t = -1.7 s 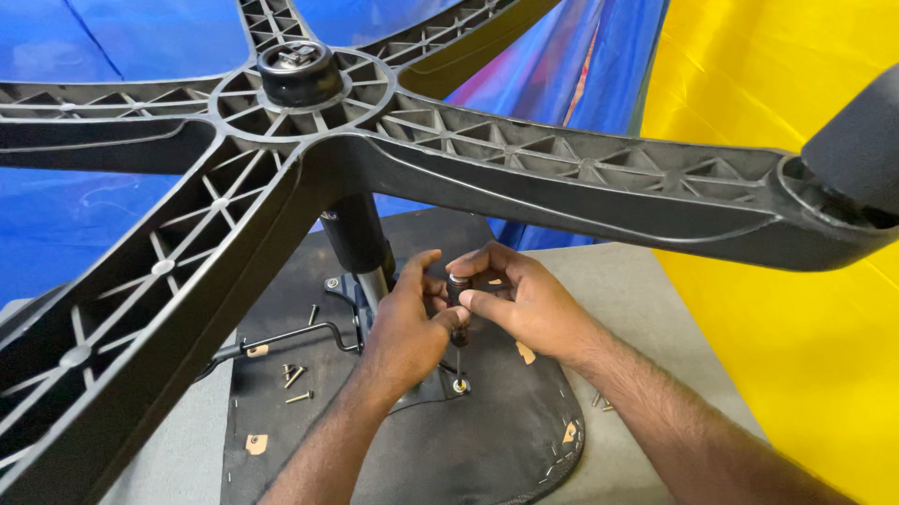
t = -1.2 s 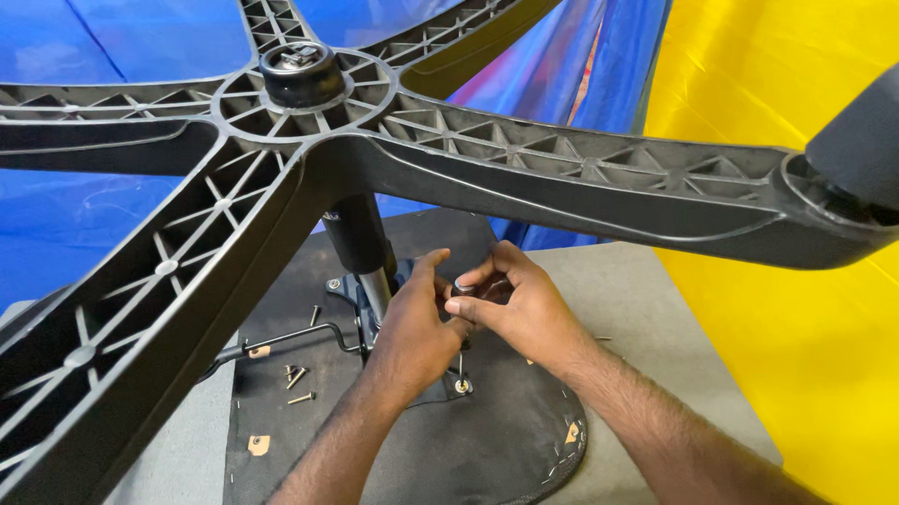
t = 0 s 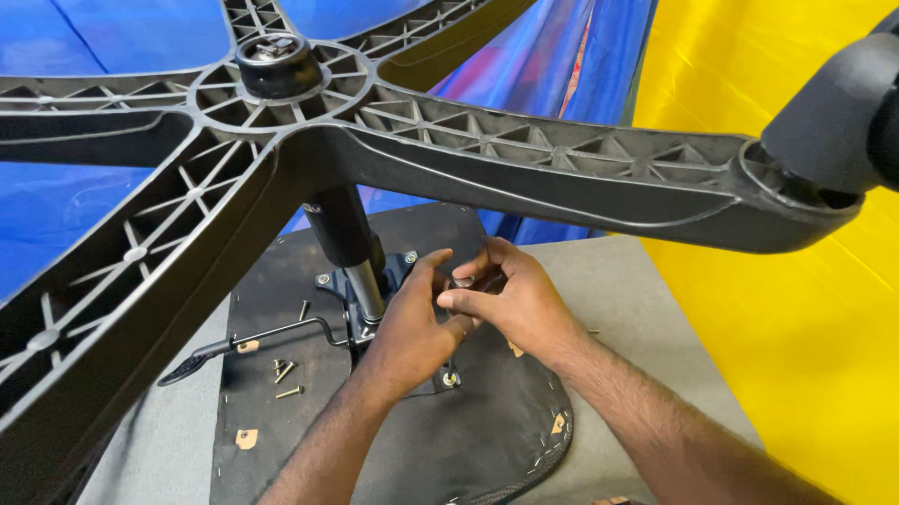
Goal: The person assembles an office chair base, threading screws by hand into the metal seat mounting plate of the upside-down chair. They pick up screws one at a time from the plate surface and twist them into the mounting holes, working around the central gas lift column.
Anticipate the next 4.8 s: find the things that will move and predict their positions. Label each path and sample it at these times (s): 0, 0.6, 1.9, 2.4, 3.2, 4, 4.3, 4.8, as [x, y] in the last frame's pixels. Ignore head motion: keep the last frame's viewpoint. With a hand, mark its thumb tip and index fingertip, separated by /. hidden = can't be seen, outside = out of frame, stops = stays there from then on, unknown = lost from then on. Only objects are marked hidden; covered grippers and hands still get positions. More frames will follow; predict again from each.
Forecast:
left hand: [473, 317]/[446, 252] [462, 315]/[436, 254] [458, 313]/[436, 249] [460, 308]/[440, 248] [461, 316]/[428, 253] [460, 311]/[443, 252] [460, 315]/[434, 253] [468, 317]/[436, 254]

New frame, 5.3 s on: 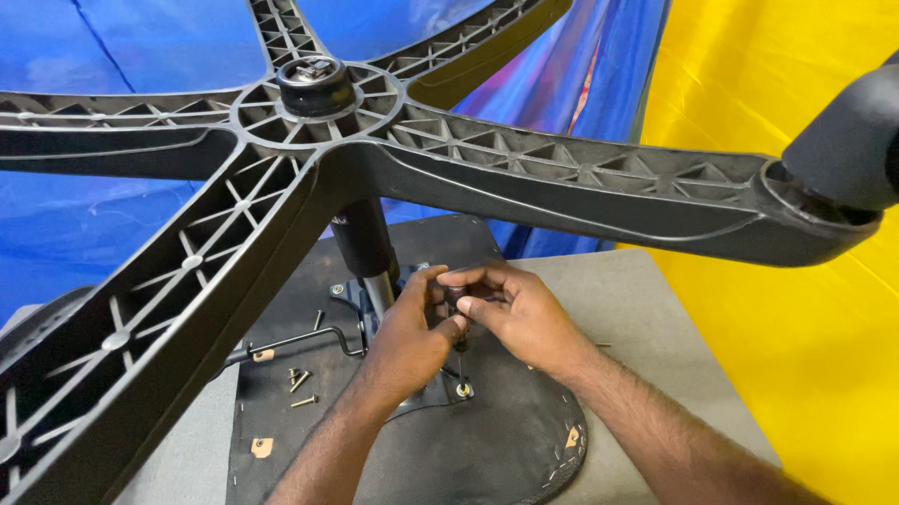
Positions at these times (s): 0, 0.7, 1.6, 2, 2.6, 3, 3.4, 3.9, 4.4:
left hand: [461, 321]/[441, 271] [459, 326]/[443, 266] [474, 335]/[439, 272] [475, 327]/[441, 260] [474, 320]/[448, 255] [465, 321]/[437, 255] [472, 324]/[435, 262] [476, 328]/[446, 268] [466, 326]/[440, 267]
right hand: [462, 307]/[449, 285] [474, 304]/[467, 288] [459, 314]/[472, 288] [464, 307]/[467, 288] [463, 305]/[455, 286] [466, 302]/[459, 280] [451, 306]/[453, 292] stops

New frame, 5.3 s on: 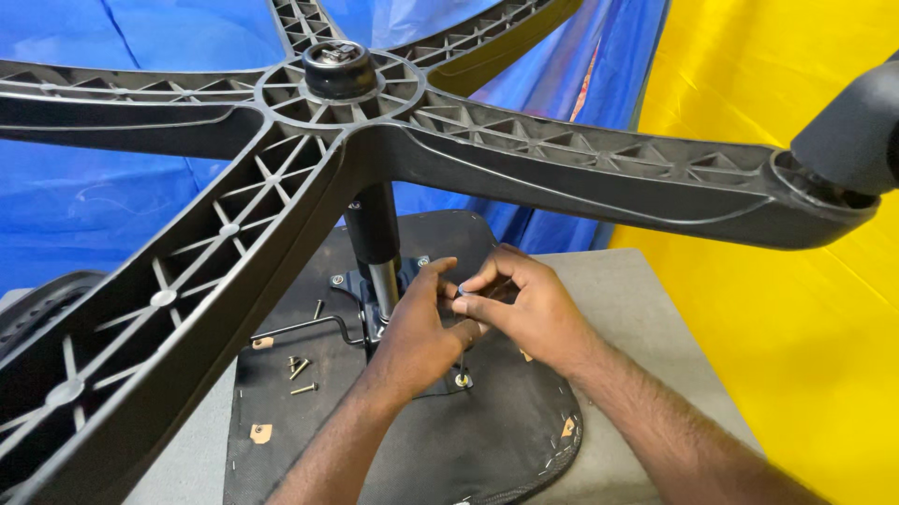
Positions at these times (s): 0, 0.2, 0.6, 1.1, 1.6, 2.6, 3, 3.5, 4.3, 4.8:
left hand: [482, 325]/[454, 258] [473, 326]/[448, 262] [481, 326]/[446, 261] [486, 325]/[452, 261] [462, 319]/[441, 265] [473, 318]/[448, 259] [478, 321]/[446, 258] [477, 316]/[457, 263] [466, 313]/[448, 262] [469, 320]/[452, 260]
right hand: [464, 305]/[471, 295] [459, 309]/[472, 296] [459, 307]/[475, 291] [469, 301]/[475, 280] [467, 298]/[458, 284] [453, 304]/[467, 290] [466, 301]/[464, 290] [468, 302]/[459, 297] [476, 294]/[466, 277] [452, 308]/[470, 294]

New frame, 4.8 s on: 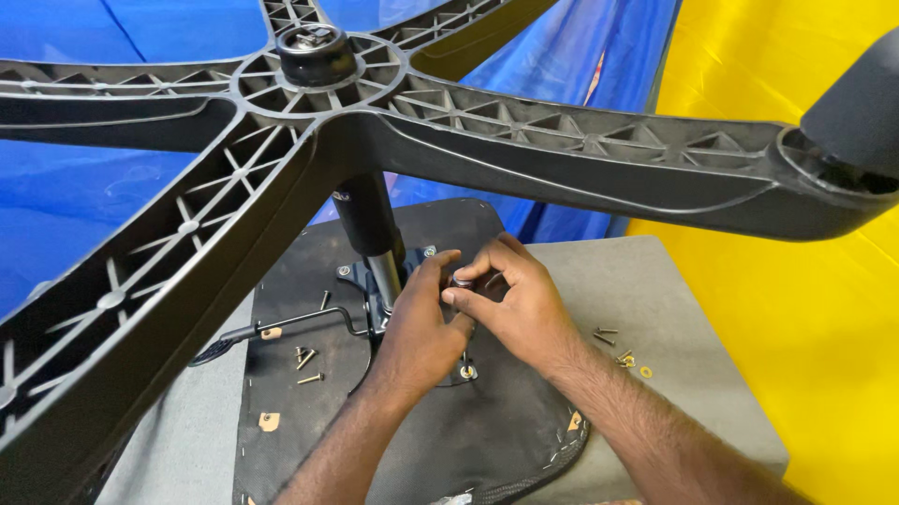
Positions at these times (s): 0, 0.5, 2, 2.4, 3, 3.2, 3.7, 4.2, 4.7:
right hand: [452, 298]/[470, 284] [456, 292]/[467, 273] [456, 295]/[474, 273] [473, 286]/[466, 267] [472, 293]/[462, 272] [460, 294]/[475, 269] [471, 287]/[469, 270] stops

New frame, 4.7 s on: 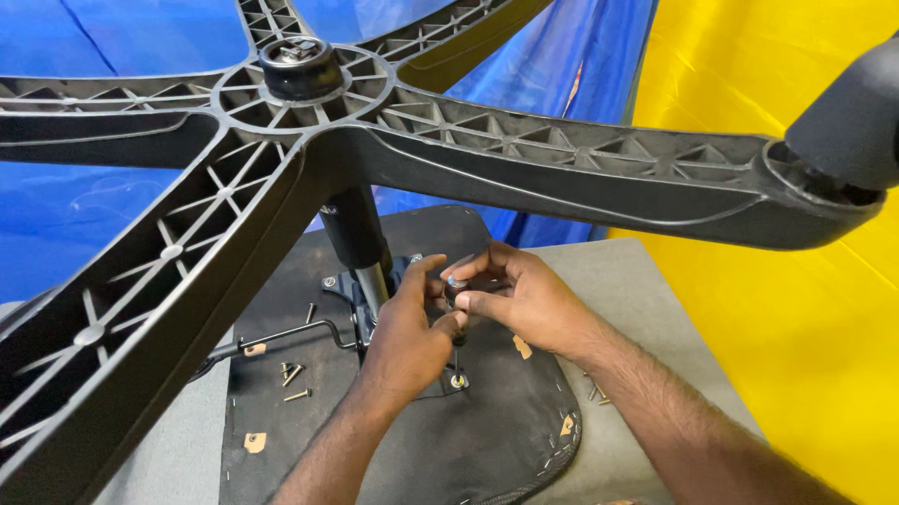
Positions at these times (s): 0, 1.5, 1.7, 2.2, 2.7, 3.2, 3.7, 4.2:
left hand: [460, 318]/[439, 259] [461, 314]/[426, 255] [457, 314]/[439, 259] [476, 327]/[439, 263] [454, 315]/[442, 265] [458, 316]/[426, 251] [481, 325]/[438, 254] [474, 321]/[449, 258]
right hand: [464, 300]/[458, 281] [460, 299]/[460, 285] [466, 297]/[456, 285] [453, 310]/[467, 287] [467, 293]/[454, 280] [466, 297]/[459, 280] [461, 303]/[483, 280] [466, 298]/[468, 277]

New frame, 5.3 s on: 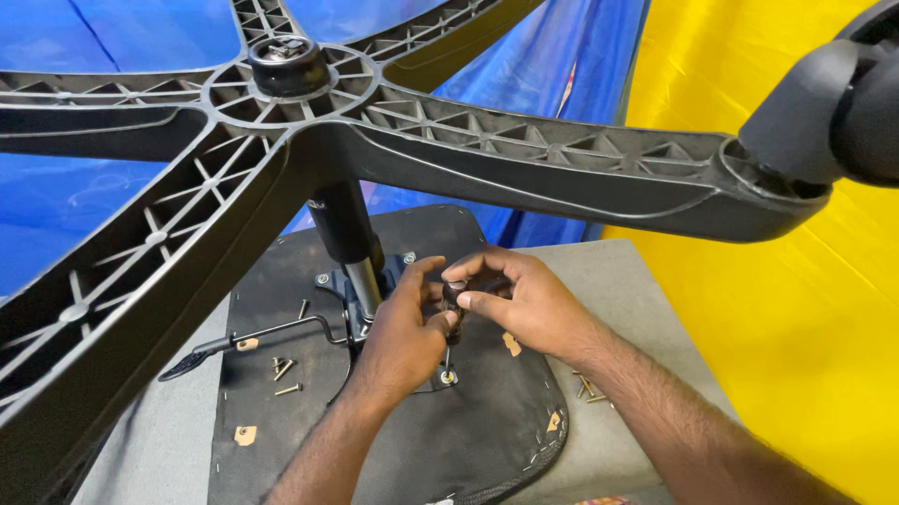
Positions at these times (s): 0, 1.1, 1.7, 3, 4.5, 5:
right hand: [463, 303]/[455, 280] [448, 292]/[453, 271] [446, 298]/[464, 283] [460, 295]/[439, 275] [456, 305]/[434, 285] [444, 311]/[457, 289]

